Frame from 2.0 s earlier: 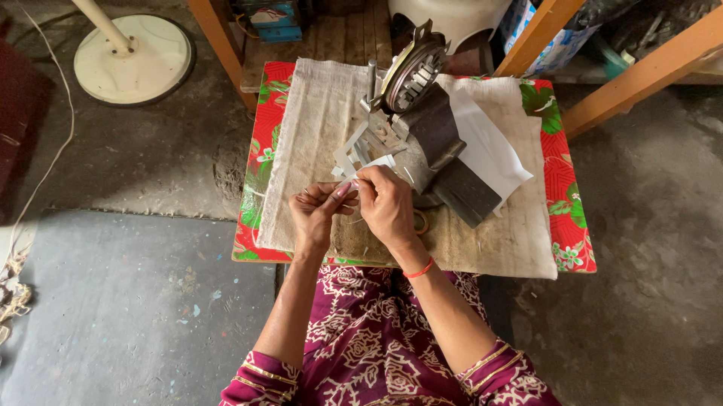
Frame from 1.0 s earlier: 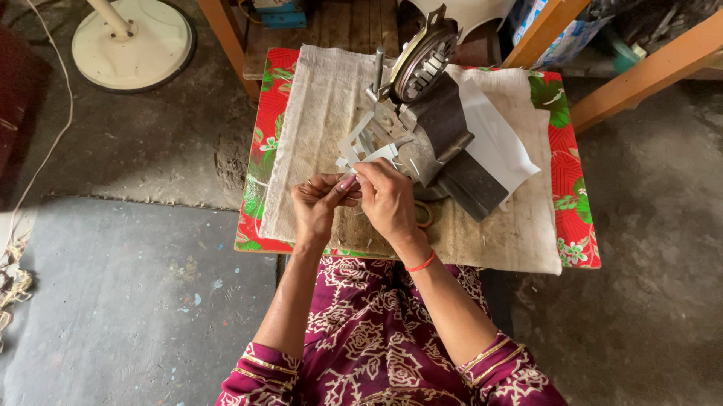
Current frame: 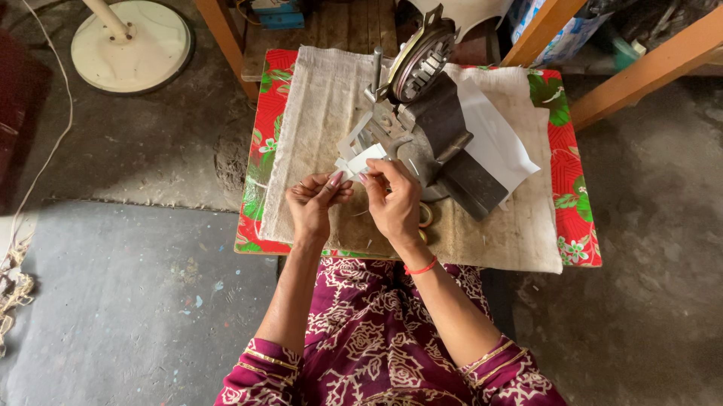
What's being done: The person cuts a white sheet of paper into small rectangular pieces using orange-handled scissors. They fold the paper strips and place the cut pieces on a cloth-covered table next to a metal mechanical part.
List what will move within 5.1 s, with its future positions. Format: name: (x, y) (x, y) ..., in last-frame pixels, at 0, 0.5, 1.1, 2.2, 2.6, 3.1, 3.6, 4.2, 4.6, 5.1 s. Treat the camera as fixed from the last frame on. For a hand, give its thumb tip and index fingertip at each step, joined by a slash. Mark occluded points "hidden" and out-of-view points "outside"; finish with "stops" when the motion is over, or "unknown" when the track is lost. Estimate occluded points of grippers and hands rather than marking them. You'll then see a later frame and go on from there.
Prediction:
orange-handled scissors: (420, 212) (396, 207) (386, 205) (394, 241) (392, 234) (377, 209) (369, 203) stops
white paper strip: (364, 160) (358, 159) (351, 155) (350, 152) (350, 149) (355, 153) stops
left hand: (336, 177)/(339, 176) (332, 172)/(332, 176) (325, 172)/(327, 174) (324, 167)/(323, 170) (325, 165)/(326, 168) (328, 168)/(328, 171) stops
right hand: (365, 175)/(367, 162) (412, 236)/(408, 213) (406, 236)/(393, 199) (407, 276)/(392, 233) (401, 255)/(389, 237) (384, 223)/(369, 219) (381, 214)/(363, 211) stops

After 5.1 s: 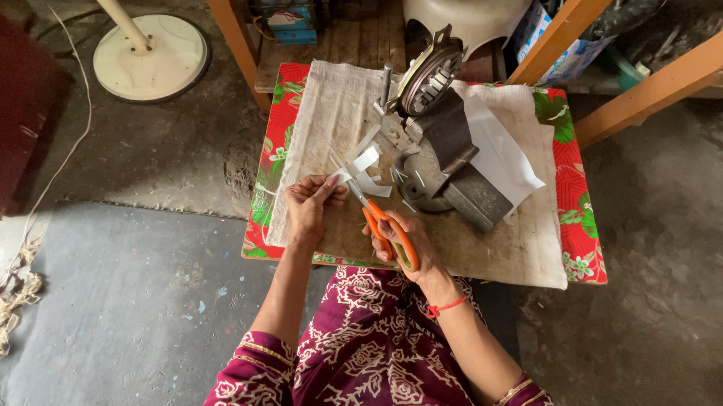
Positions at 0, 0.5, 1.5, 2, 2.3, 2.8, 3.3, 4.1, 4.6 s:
orange-handled scissors: (373, 210) (373, 213) (374, 212) (374, 211) (373, 210) (373, 209) (371, 205) (386, 223) (386, 223)
left hand: (333, 178)/(334, 181) (333, 179)/(334, 182) (335, 179)/(335, 184) (337, 179)/(338, 184) (339, 181)/(338, 186) (337, 179)/(337, 185) (339, 182)/(339, 187) (312, 168)/(309, 170) (313, 173)/(305, 165)
right hand: (386, 221)/(367, 217) (380, 224)/(368, 223) (379, 225)/(371, 222) (380, 221)/(369, 220) (376, 218)/(367, 223) (375, 220)/(368, 220) (373, 216)/(368, 214) (377, 166)/(374, 150) (359, 157)/(356, 143)

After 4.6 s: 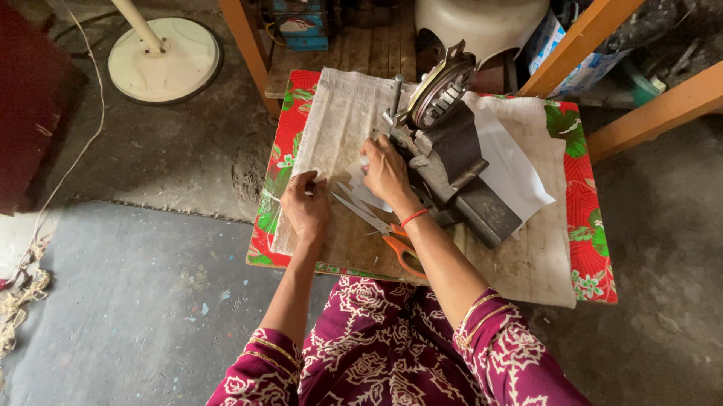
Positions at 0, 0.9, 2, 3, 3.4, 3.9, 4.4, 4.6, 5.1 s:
white paper strip: (365, 165) (377, 193) stops
left hand: (321, 181)/(313, 173) (355, 196)/(351, 184) (365, 199)/(365, 206) (363, 199)/(363, 209) (363, 201)/(362, 211) (362, 198)/(361, 208) (362, 203)/(363, 205) (353, 197)/(349, 184) (358, 197)/(354, 196)
right hand: (368, 166)/(365, 152) (392, 184)/(393, 189) (379, 191)/(390, 187) (367, 205)/(370, 193) (367, 205)/(371, 195) (367, 207)/(372, 187) (381, 197)/(384, 196) (383, 194)/(388, 195) (377, 198)/(380, 197)

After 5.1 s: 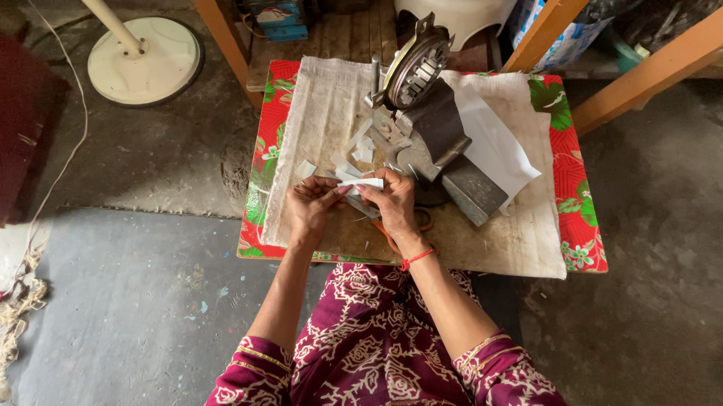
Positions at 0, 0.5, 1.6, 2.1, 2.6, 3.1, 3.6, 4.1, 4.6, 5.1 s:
right hand: (360, 186)/(362, 184) (358, 187)/(360, 185) (375, 173)/(363, 178) (371, 177)/(364, 179) (359, 187)/(358, 181) (361, 185)/(358, 183) (359, 186)/(358, 176) (351, 199)/(351, 176) stops

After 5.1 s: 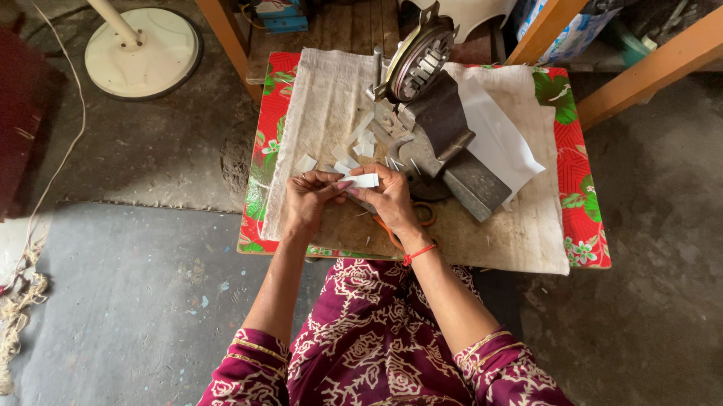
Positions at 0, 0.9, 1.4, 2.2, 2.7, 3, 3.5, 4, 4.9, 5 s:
white paper strip: (361, 180) (364, 178) (363, 178) (361, 181) (361, 181) (363, 178) (359, 177) (357, 178) (350, 164) (350, 162)
left hand: (341, 183)/(339, 179) (342, 183)/(342, 180) (340, 184)/(341, 178) (338, 176)/(342, 177) (340, 178)/(344, 179) (345, 180)/(347, 182) (342, 180)/(343, 182) (338, 179)/(339, 180) (333, 170)/(331, 172) (335, 168)/(333, 169)
right hand: (352, 190)/(351, 175) (359, 182)/(357, 175) (359, 181)/(357, 174) (358, 182)/(356, 175) (356, 183)/(355, 176) (358, 182)/(356, 173) (354, 183)/(357, 163) (355, 187)/(355, 169) (376, 213)/(382, 194) (388, 227)/(386, 206)

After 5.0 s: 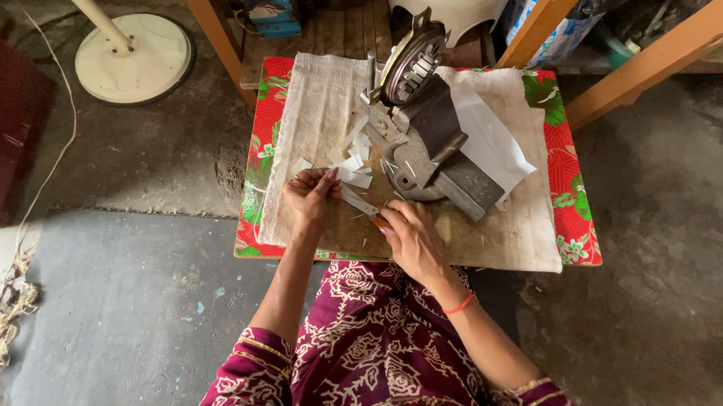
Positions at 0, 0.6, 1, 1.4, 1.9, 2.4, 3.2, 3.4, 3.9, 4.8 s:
orange-handled scissors: (380, 219) (390, 233) (400, 236) (388, 221) (372, 204) (366, 198) (368, 199) (368, 198) (370, 200) (373, 204)
right hand: (388, 230)/(386, 209) (411, 246)/(402, 226) (409, 262)/(405, 236) (402, 242)/(388, 233) (378, 215)/(369, 217) (375, 207)/(366, 212) (374, 209)/(364, 208) (375, 209)/(364, 208) (376, 210)/(366, 212) (376, 218)/(372, 219)

